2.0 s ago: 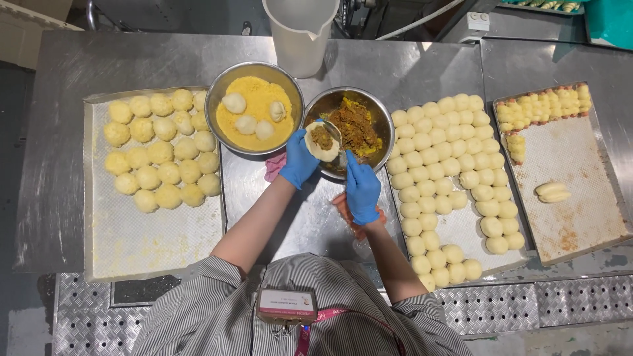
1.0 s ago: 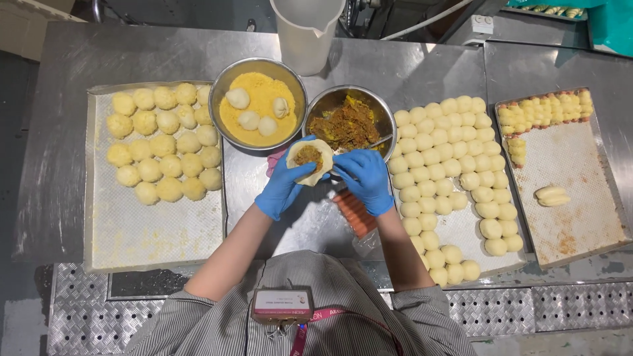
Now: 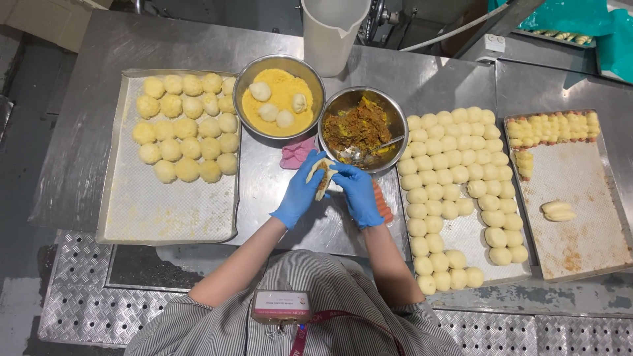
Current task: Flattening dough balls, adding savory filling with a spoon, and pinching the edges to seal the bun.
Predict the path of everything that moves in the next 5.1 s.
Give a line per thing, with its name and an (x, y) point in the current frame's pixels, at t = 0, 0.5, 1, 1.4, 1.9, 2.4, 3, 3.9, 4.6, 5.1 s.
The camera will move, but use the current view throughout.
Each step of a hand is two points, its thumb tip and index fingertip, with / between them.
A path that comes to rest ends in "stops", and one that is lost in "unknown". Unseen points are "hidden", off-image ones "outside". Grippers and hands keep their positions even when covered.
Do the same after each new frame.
pale dough bun: (321, 176) (323, 179) (316, 189) (316, 185) (319, 181) (319, 182) (321, 183) (325, 176) (313, 178) (311, 170)
left hand: (320, 172)/(322, 154) (321, 179)/(326, 151) (319, 178)/(320, 167) (312, 178)/(324, 178) (312, 179)/(316, 176) (313, 176)/(314, 173) (318, 182)/(319, 173) (317, 178)/(328, 147) (312, 156)/(323, 163) (299, 154)/(316, 160)
right hand: (334, 176)/(331, 167) (331, 180)/(328, 169) (322, 189)/(319, 179) (328, 186)/(328, 172) (328, 180)/(326, 171) (324, 188)/(321, 180) (327, 182)/(329, 164) (321, 180)/(329, 165) (317, 182)/(313, 165) (309, 180)/(308, 160)

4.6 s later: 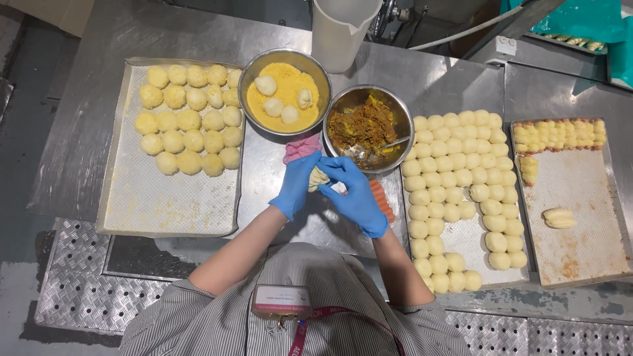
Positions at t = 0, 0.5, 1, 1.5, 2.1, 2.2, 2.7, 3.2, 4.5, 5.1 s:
pale dough bun: (318, 178) (316, 171) (310, 182) (319, 174) (312, 156) (310, 156) (313, 149) (312, 156) (293, 77) (293, 77)
pale dough bun: (467, 211) (467, 211) (467, 211) (467, 211) (467, 211) (467, 211) (467, 211) (467, 211) (467, 211) (498, 216)
left hand: (317, 156)/(327, 163) (304, 154)/(321, 160) (304, 152)/(321, 168) (306, 155)/(320, 153) (295, 151)/(303, 141) (293, 149)/(300, 137) (293, 143)/(302, 126) (302, 149)/(305, 131) (321, 100)/(314, 79) (336, 178)/(333, 162)
right hand: (322, 183)/(318, 166) (314, 181)/(313, 161) (313, 190)/(307, 169) (320, 174)/(317, 160) (310, 178)/(310, 163) (311, 180)/(313, 156) (313, 187)/(325, 154) (316, 179)/(313, 167) (456, 219)/(465, 212) (488, 210)/(493, 215)

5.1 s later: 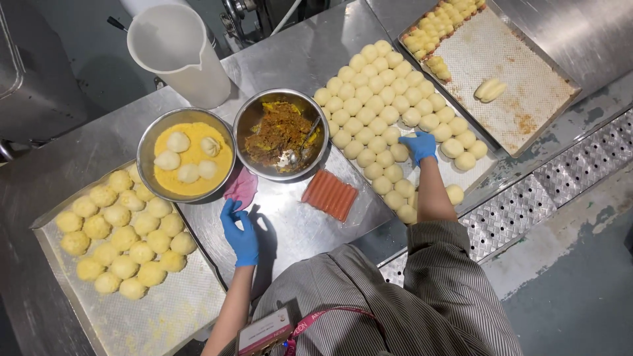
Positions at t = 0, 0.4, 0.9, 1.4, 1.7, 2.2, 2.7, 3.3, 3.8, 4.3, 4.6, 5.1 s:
pale dough bun: (410, 138) (459, 155) (251, 241) (245, 246) (244, 241) (241, 234) (243, 242) (239, 235) (242, 247) (245, 239) (250, 246) (254, 245)
left hand: (242, 212)/(230, 201) (232, 224)/(221, 212) (248, 249)/(242, 240) (254, 271)/(243, 248) (249, 262)/(239, 242) (244, 252)/(235, 231) (239, 263)/(231, 236) (254, 274)/(242, 253) (241, 260)/(228, 239) (249, 255)/(232, 236) (266, 276)/(249, 257) (245, 256)/(242, 246)
right hand: (400, 139)/(407, 139) (450, 150)/(459, 150) (250, 245)/(244, 231) (261, 263)/(247, 250) (255, 258)/(247, 245) (248, 242)/(235, 234) (260, 249)/(233, 235) (259, 278)/(246, 250) (249, 255)/(233, 238) (251, 253)/(239, 234) (266, 270)/(257, 246) (264, 276)/(255, 259)

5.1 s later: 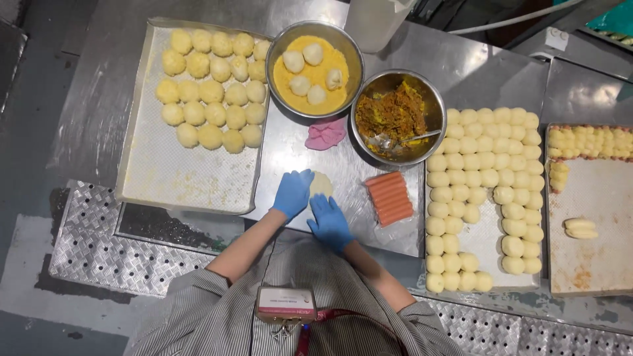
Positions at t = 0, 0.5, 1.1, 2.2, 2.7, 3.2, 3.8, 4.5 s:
metal spoon: (410, 138) (410, 138) (410, 138) (410, 138) (408, 138) (443, 123) (412, 143) (392, 140)
pale dough bun: (318, 187) (313, 198) (325, 140) (340, 152) (342, 152) (350, 149) stops
left hand: (307, 189)/(310, 180) (311, 190)/(309, 183) (317, 137)/(333, 124) (336, 153)/(348, 141) (335, 142)/(349, 140) (345, 139)/(358, 138) stops
right hand: (310, 217)/(312, 199) (315, 198)/(318, 180) (349, 151)/(357, 129) (418, 120)/(439, 98) (411, 148)/(411, 149) (439, 137)/(439, 133) (413, 153)/(414, 148) (393, 156)/(394, 158)

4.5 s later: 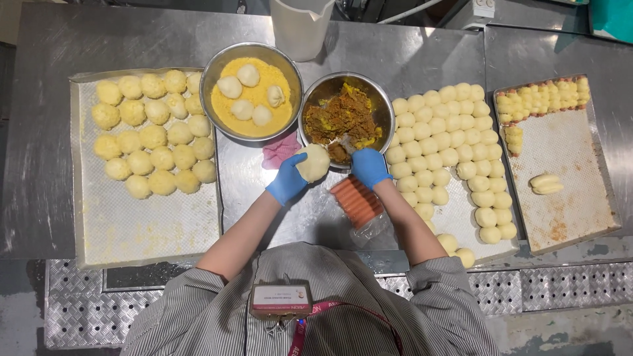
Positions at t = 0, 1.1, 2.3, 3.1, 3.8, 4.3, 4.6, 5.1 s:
pale dough bun: (313, 163) (300, 156) (311, 154) (314, 169) (318, 179) (308, 196) (313, 188) (315, 187)
left hand: (304, 155)/(318, 150) (284, 143)/(303, 139) (310, 155)/(314, 137) (316, 172)/(313, 153) (317, 181)/(319, 154) (319, 181)/(320, 179) (305, 182)/(318, 182) (309, 185)/(313, 174)
right hand: (357, 161)/(358, 162) (360, 155)/(356, 152) (347, 159)/(349, 151) (328, 172)/(330, 162) (328, 179)/(324, 166) (322, 194)/(316, 183) (327, 193)/(324, 185) (320, 195)/(315, 186)

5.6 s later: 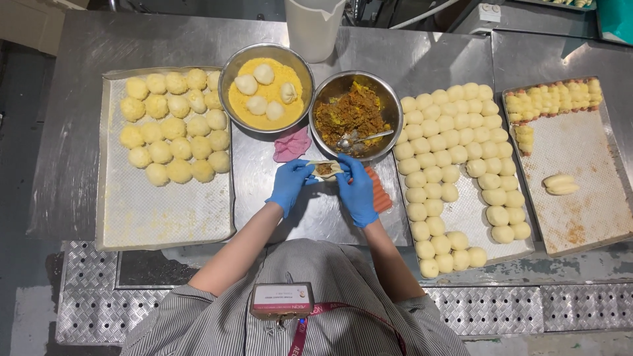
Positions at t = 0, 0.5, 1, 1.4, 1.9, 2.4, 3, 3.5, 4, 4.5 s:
pale dough bun: (325, 169) (322, 177) (323, 174) (325, 177) (313, 181) (309, 178) (307, 168) (300, 150) (294, 146) (289, 137)
left hand: (312, 166)/(314, 165) (320, 174)/(322, 166) (322, 175)/(323, 163) (320, 178)/(325, 153) (312, 155)/(326, 160) (306, 149)/(321, 160) (296, 151)/(310, 149) (284, 141)/(296, 131) (282, 134)/(293, 123) (273, 127)/(288, 118)
right hand: (336, 172)/(338, 160) (327, 182)/(324, 172) (328, 175)/(332, 169) (321, 179)/(325, 163) (318, 177)/(315, 165) (315, 180)/(306, 163) (309, 169)/(303, 153) (302, 174)/(316, 141) (307, 174)/(302, 160) (297, 161)/(290, 145)

